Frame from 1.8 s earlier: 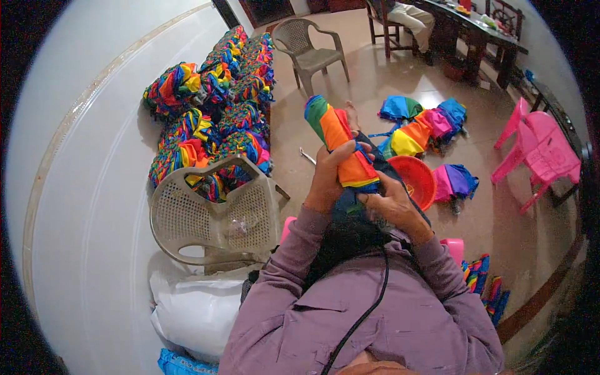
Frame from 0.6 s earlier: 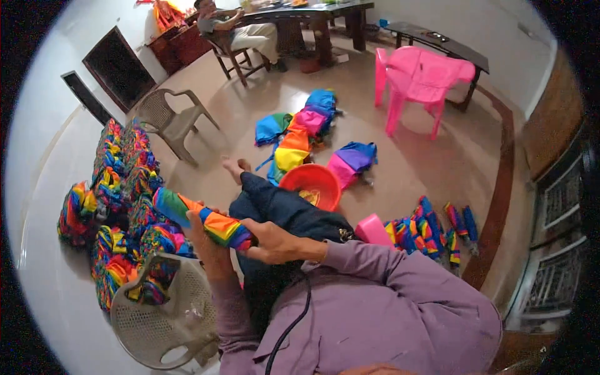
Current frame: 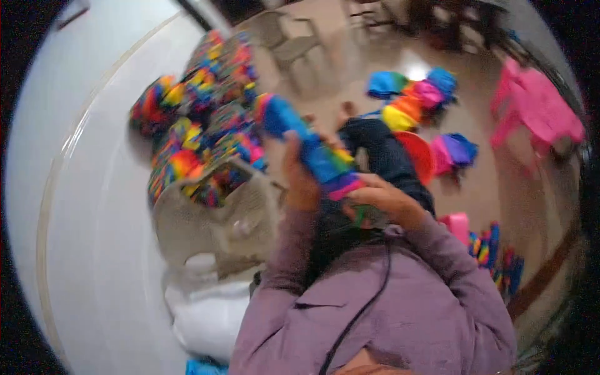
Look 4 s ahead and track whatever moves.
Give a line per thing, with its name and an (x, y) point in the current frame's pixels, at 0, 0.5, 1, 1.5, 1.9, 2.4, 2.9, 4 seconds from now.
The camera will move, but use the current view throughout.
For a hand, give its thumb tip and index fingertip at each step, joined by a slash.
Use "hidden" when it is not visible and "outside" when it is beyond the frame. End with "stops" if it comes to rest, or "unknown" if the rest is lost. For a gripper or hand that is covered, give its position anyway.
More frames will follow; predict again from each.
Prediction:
folded rainbow umbrella: (312, 151) (304, 150) (310, 144) (316, 140) (323, 136) (314, 142) (313, 139) (318, 130)
left hand: (285, 134)/(319, 129) (298, 128)/(303, 127) (293, 132)/(309, 117) (309, 137)/(318, 115) (317, 130)/(320, 110) (306, 138)/(308, 112) (311, 138)/(310, 110) (316, 132)/(315, 115)
right hand: (349, 199)/(339, 194) (341, 194)/(343, 172) (349, 197)/(345, 193) (354, 193)/(348, 188) (358, 192)/(353, 188) (345, 197)/(341, 194) (346, 195)/(342, 192) (350, 177)/(352, 153)

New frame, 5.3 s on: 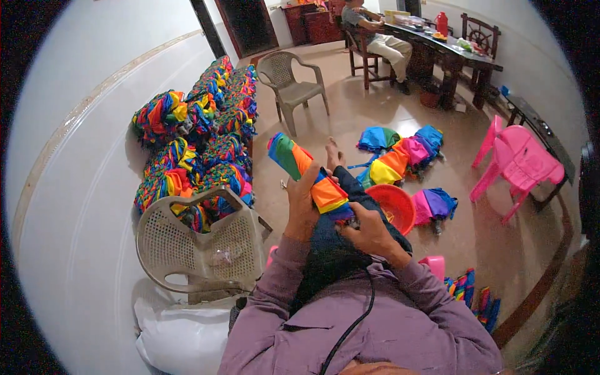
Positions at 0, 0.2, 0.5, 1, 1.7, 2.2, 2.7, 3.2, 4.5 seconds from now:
folded rainbow umbrella: (312, 178) (313, 179) (313, 181) (304, 180) (295, 181) (305, 179) stops
left hand: (312, 165)/(317, 166) (302, 164)/(316, 160) (300, 165)/(316, 159) (295, 161)/(302, 164) (286, 160)/(295, 164) (298, 160)/(303, 162) (302, 162)/(299, 163) (303, 163)/(308, 163) (308, 163)/(312, 162)
right hand: (338, 228)/(344, 209) (338, 229)/(340, 217) (344, 228)/(337, 231) (339, 227)/(346, 203) (335, 224)/(343, 202) (343, 233)/(341, 231) (339, 228)/(347, 212) (341, 235)/(338, 228) (340, 239)/(344, 233)

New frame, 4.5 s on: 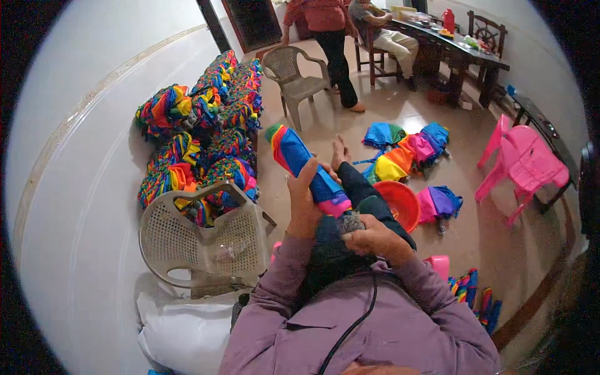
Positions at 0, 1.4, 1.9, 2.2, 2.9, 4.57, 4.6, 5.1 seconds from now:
left hand: (313, 160)/(316, 159) (305, 158)/(317, 160) stops
right hand: (344, 237)/(348, 231) (341, 224)/(350, 213) (343, 233)/(339, 229) (337, 226)/(347, 210) (336, 230)/(341, 217) (342, 228)/(349, 223) (342, 224)/(351, 216) (348, 235)/(348, 235)

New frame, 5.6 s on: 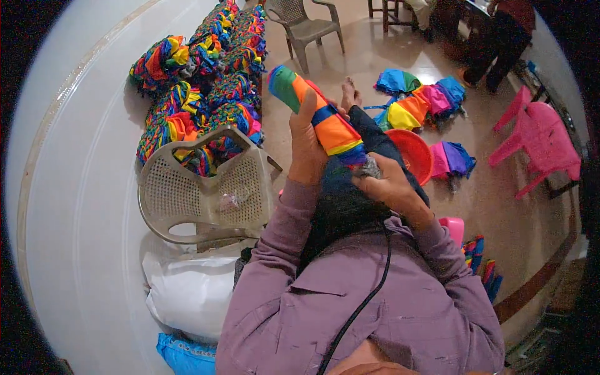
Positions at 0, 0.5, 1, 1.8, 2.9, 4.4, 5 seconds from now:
folded rainbow umbrella: (319, 115) (320, 116) (322, 117) (328, 110) (328, 108) (326, 111) (326, 115)
left hand: (305, 92)/(320, 97) (308, 92)/(319, 95) (303, 92)/(321, 91) (325, 100)/(332, 84) (324, 104)/(316, 82) (315, 100)/(331, 88) (309, 94)/(326, 89)
right hand: (357, 178)/(360, 164) (355, 177)/(361, 165) (364, 183)/(361, 180) (377, 173)/(371, 182) (360, 169)/(371, 153) (361, 179)/(358, 172) (352, 180)/(355, 170)

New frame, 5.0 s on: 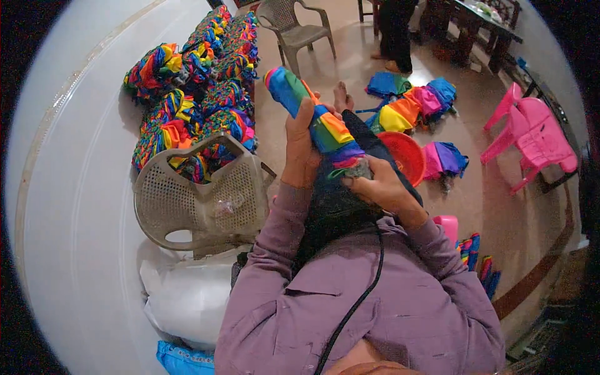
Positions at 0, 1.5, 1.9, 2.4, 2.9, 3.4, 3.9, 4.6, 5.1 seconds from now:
folded rainbow umbrella: (317, 119) (317, 132) (319, 125) (320, 132) (326, 133) (330, 133) (328, 134) (330, 134) (333, 134)
left hand: (300, 99)/(317, 94) (242, 101)/(281, 94) (242, 102)/(278, 85) (263, 95)/(274, 92) (265, 98)/(279, 103) (273, 101)/(288, 103) (272, 102)/(290, 103) (275, 102)/(293, 105) (278, 102)/(296, 105)
right hand: (344, 182)/(347, 173) (371, 166)/(371, 175) (376, 160)/(372, 172) (364, 168)/(365, 172) (381, 145)/(381, 142) (384, 141)/(381, 141) (384, 141)/(381, 141) stops

